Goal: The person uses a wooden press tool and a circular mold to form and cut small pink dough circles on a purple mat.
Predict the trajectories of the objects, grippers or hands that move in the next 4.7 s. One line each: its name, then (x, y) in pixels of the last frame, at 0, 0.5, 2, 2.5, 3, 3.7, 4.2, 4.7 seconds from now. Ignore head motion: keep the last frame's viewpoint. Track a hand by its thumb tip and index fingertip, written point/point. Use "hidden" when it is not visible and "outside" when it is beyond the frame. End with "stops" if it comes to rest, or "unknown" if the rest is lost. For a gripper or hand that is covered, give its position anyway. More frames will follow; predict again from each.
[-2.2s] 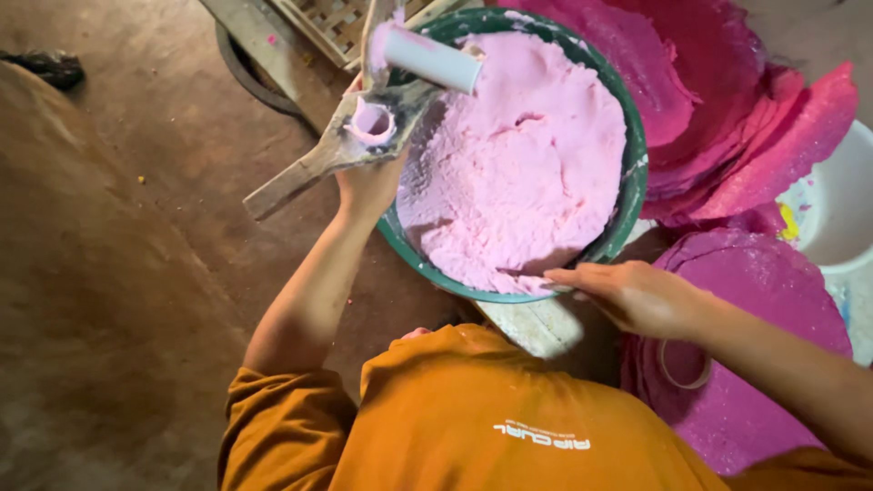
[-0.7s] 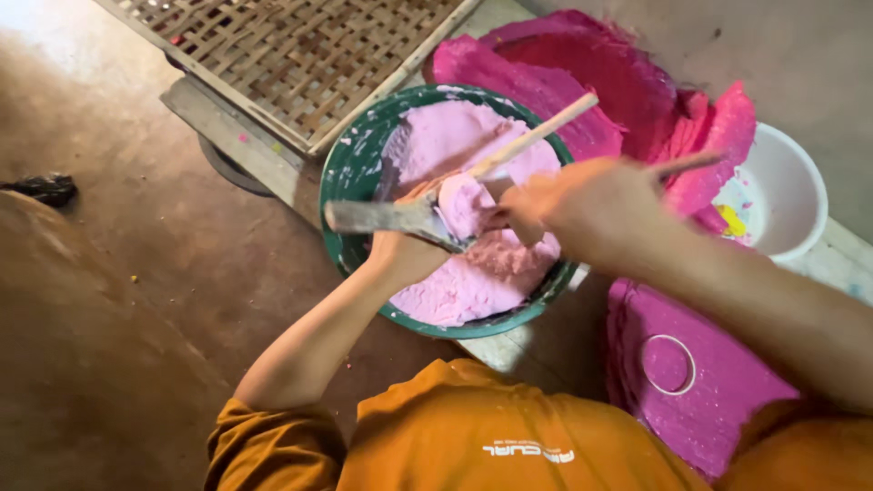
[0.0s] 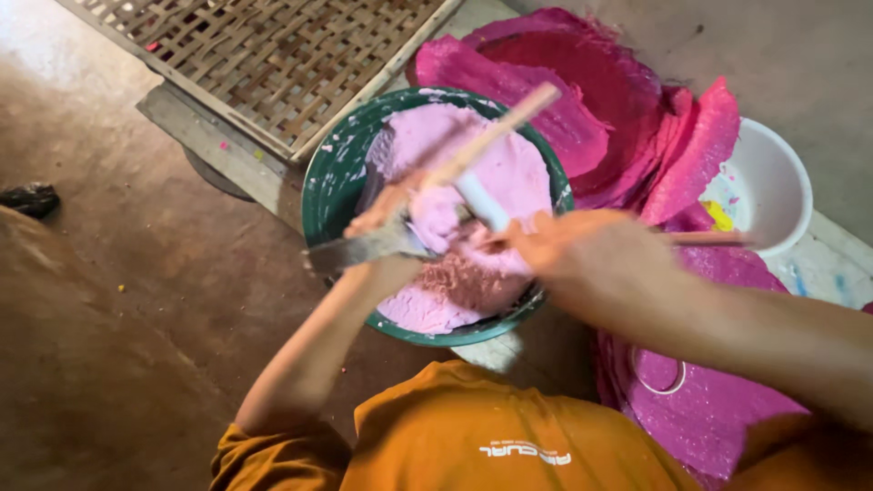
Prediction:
wooden dough press: (416, 218) (426, 217) (383, 195) (373, 166) (396, 156) (732, 398) outside (797, 331)
thin wooden spatula: (607, 239) (572, 222) (448, 186) (460, 210) (445, 271) stops
left hand: (442, 232)/(418, 166) (445, 239)/(448, 188) (413, 191)/(379, 150) (402, 193)/(373, 136) (411, 213)/(413, 189) (717, 420)/(712, 397) (863, 278)/outside (717, 234)/(731, 241)
right hand: (528, 248)/(505, 229) (494, 242)/(482, 220) (495, 228)/(467, 187) (482, 229)/(471, 198) (490, 228)/(469, 181) (802, 447)/(859, 395) outside/(821, 432) (863, 370)/(823, 428)

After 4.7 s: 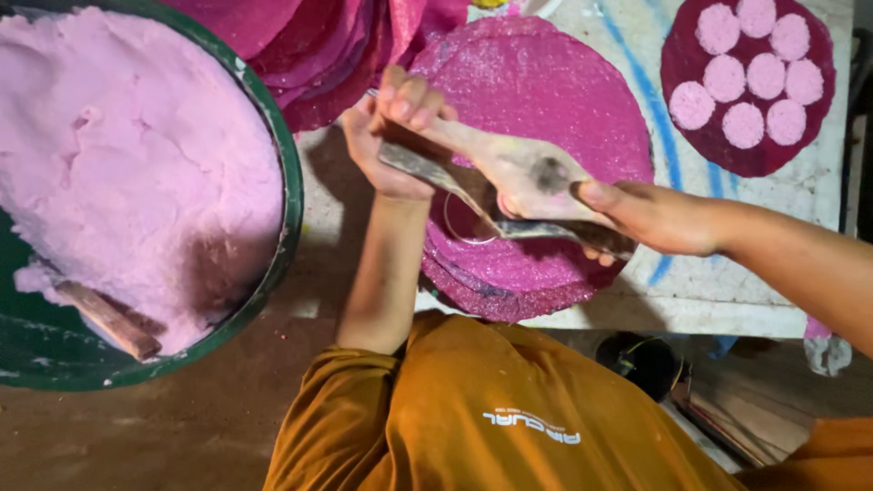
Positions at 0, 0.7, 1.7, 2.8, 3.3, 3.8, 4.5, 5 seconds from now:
wooden dough press: (511, 177) (484, 162) (474, 154) (628, 151) (446, 119) (457, 111) (520, 107) outside
white ring mold: (473, 215) (473, 215) (473, 215) (458, 151) (448, 172) stops
left hand: (366, 103)/(386, 103) (353, 84)/(376, 89) (341, 54)/(382, 42) (489, 143)/(458, 78) (280, 47)/(336, 67) (318, 49)/(356, 66) (392, 58)/(445, 59) (492, 456)/(484, 438)
right hand: (591, 186)/(589, 252) (548, 179)/(565, 216) (538, 174)/(540, 208) (672, 228)/(605, 231) (508, 129)/(540, 181) (514, 121)/(546, 151) (591, 126)/(604, 159) outside/(618, 461)

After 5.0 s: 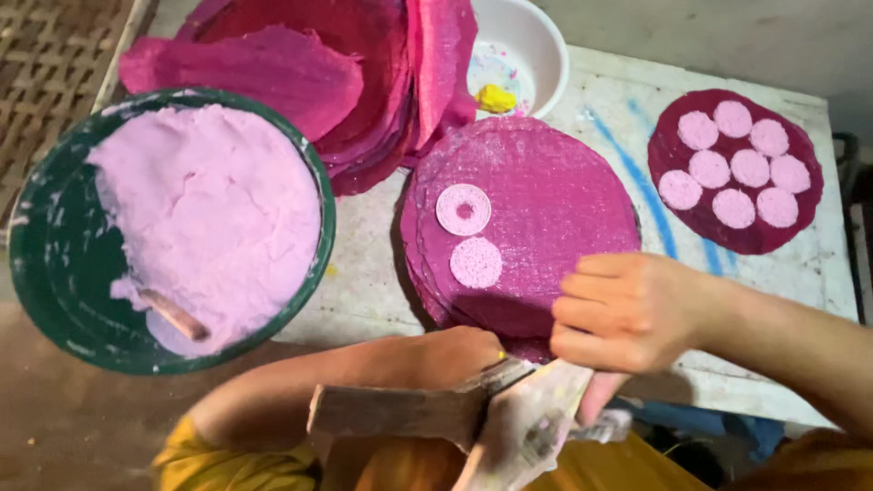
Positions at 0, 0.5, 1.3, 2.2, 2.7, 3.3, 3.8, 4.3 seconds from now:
wooden dough press: (498, 423) (386, 419) outside outside (39, 299) (43, 294) (44, 304) (46, 310)
thin wooden spatula: (173, 315) (173, 315) (173, 289) (229, 269) (215, 156) (212, 190) (185, 170) (169, 200)
left hand: (488, 405)/(482, 393) (332, 411)/(341, 385) outside outside (68, 298)/outside (94, 289)/(17, 249) (73, 280)/(62, 241) (74, 302)/outside
right hand: (566, 425)/(574, 340) (498, 458)/(500, 405) (169, 330)/(143, 295) (192, 306)/(167, 304) (172, 213)/(145, 206) (112, 276)/(86, 261) (130, 252)/(83, 260) (173, 255)/(134, 251)

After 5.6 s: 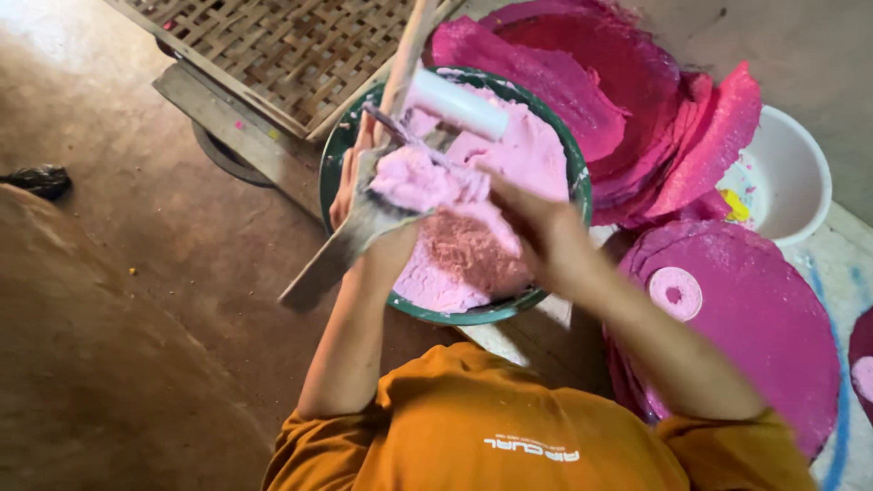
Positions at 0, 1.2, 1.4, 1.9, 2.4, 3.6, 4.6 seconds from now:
wooden dough press: (385, 177) (676, 285) (736, 336) (778, 360) (792, 311) outside outside
thin wooden spatula: (457, 175) (438, 303) stops
white ring mold: (674, 293) (674, 293) (674, 293) (674, 293) (674, 293) (674, 293) (737, 402)
round purple mat: (730, 334) (730, 334) (730, 334) (730, 334) (730, 334) (735, 332) (813, 346)
left hand: (414, 168)/(387, 132) (599, 349)/(625, 314) (681, 372)/(689, 335) (801, 405)/(794, 375) (741, 203)/(799, 194) (671, 235)/(665, 226) (709, 438)/(755, 364)
right hand: (513, 229)/(485, 167) (827, 282)/(793, 177) outside (829, 404)/(867, 338) (843, 365)/(775, 379) outside/(826, 342) outside

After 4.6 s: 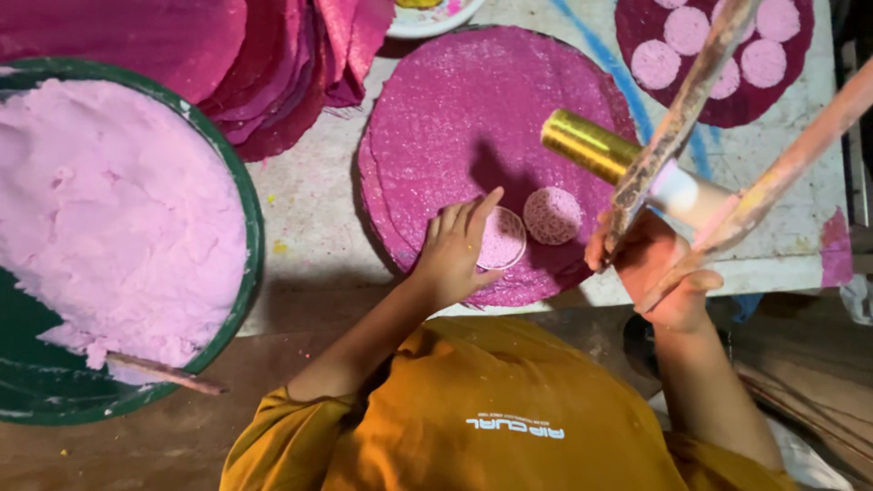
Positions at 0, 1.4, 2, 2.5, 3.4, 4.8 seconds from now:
wooden dough press: (689, 194) (454, 160) (449, 141) (461, 137) (574, 147) (412, 124)
white ring mold: (495, 239) (437, 194) (437, 194) (437, 194) (450, 207) (426, 152)
left hand: (502, 277)/(495, 187) (313, 101)/(343, 99) (321, 78)/(347, 82) (345, 74)/(366, 79) (458, 243)/(440, 150) (255, 71)/(309, 85)
right hand: (726, 286)/(617, 207) (527, 171)/(547, 225) (506, 163)/(519, 184) (521, 156)/(547, 196) (654, 220)/(582, 217) (465, 122)/(491, 159)

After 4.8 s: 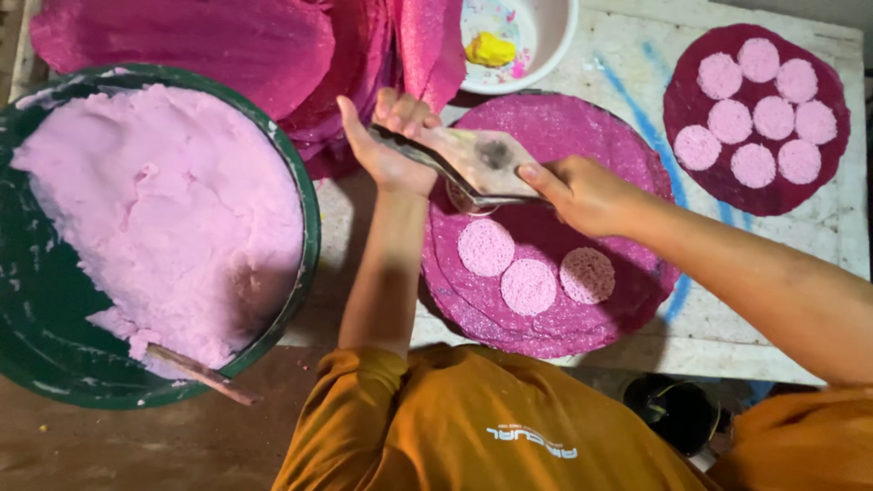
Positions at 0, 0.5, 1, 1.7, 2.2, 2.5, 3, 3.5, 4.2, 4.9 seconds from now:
wooden dough press: (471, 164) (468, 140) (530, 89) outside outside outside outside outside outside outside
thin wooden spatula: (202, 374) (202, 374) (202, 374) (202, 374) (202, 374) (202, 374) (136, 263) (208, 254) (160, 232) outside
left hand: (335, 102)/(381, 118) (339, 72)/(380, 95) (422, 23)/(481, 15) outside outside outside outside outside outside outside
right hand: (523, 168)/(540, 203) (516, 157)/(527, 167) (593, 109)/(598, 141) outside (92, 328)/(57, 370) outside (122, 302)/(104, 285) (161, 329)/(116, 311) (107, 278)/(112, 252) (8, 342)/outside

